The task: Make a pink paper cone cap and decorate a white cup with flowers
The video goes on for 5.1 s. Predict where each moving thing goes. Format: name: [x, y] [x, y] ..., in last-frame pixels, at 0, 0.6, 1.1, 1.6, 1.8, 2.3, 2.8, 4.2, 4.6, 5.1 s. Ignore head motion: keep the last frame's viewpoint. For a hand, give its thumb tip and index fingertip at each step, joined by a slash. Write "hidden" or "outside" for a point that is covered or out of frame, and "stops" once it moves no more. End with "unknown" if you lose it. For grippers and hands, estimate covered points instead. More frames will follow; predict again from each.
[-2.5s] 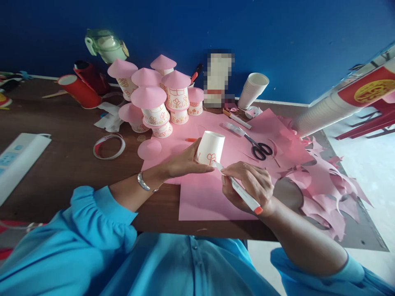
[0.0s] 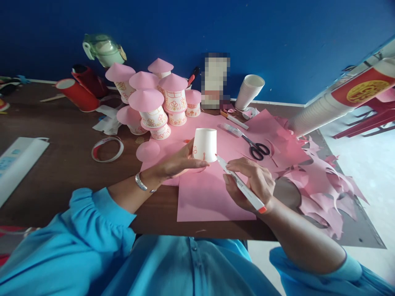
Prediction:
white marker with red end: [241, 185] [235, 187] [233, 187] [232, 187] [232, 187] [233, 187] [232, 186] [231, 188] [231, 185] [233, 186]
left hand: [212, 165]/[213, 151] [214, 167]/[212, 153] [216, 170]/[212, 153] stops
right hand: [225, 173]/[226, 170] [223, 175]/[221, 175] [222, 176]/[218, 176] [221, 176]/[218, 177] [221, 175]/[218, 178] [223, 175]/[219, 178] [222, 175]/[218, 178] [220, 176]/[216, 179] [220, 175]/[217, 176] [223, 173]/[219, 176]

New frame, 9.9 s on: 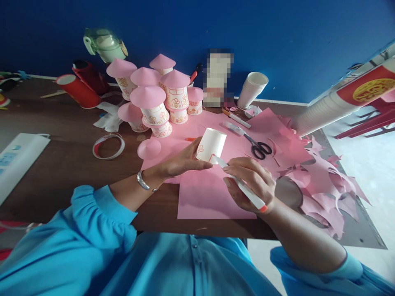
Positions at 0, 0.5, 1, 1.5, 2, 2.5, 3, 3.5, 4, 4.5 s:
right hand: [226, 176]/[224, 171] [226, 172]/[223, 174] [225, 173]/[222, 175] [225, 171]/[223, 172] [227, 170]/[225, 173] [228, 169]/[224, 172] stops

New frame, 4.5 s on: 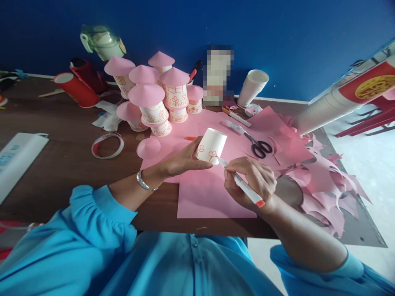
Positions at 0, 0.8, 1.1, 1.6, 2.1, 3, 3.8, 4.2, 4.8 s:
white marker with red end: [241, 182] [238, 183] [242, 186] [238, 183] [247, 181] [237, 182] [236, 181] [236, 182] [244, 174]
left hand: [216, 167]/[216, 147] [218, 168]/[217, 147] [218, 167]/[216, 147] [218, 168]/[216, 146] [214, 165]/[215, 144] [216, 164]/[211, 140] [216, 165]/[211, 141] [215, 165]/[211, 141] [214, 161]/[217, 144]
right hand: [230, 168]/[226, 173] [227, 170]/[224, 174] [228, 172]/[225, 174] [226, 170]/[224, 173] [233, 173]/[233, 167] [225, 172]/[223, 171] [226, 170]/[223, 171] [225, 172]/[223, 172] [229, 168]/[230, 161]

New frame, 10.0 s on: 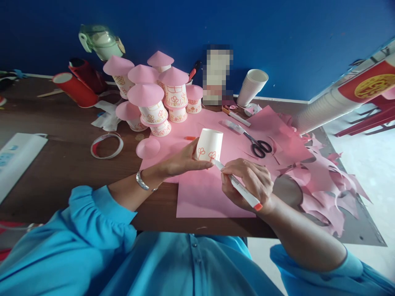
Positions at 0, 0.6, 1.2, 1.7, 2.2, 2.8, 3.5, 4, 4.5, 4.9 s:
white marker with red end: [237, 184] [242, 186] [238, 178] [245, 182] [240, 183] [238, 183] [238, 180] stops
right hand: [226, 171]/[222, 175] [229, 175]/[226, 175] [224, 172]/[224, 167] [230, 171]/[229, 170] [227, 172]/[226, 173] [226, 172]/[223, 173] [227, 169]/[225, 169] stops

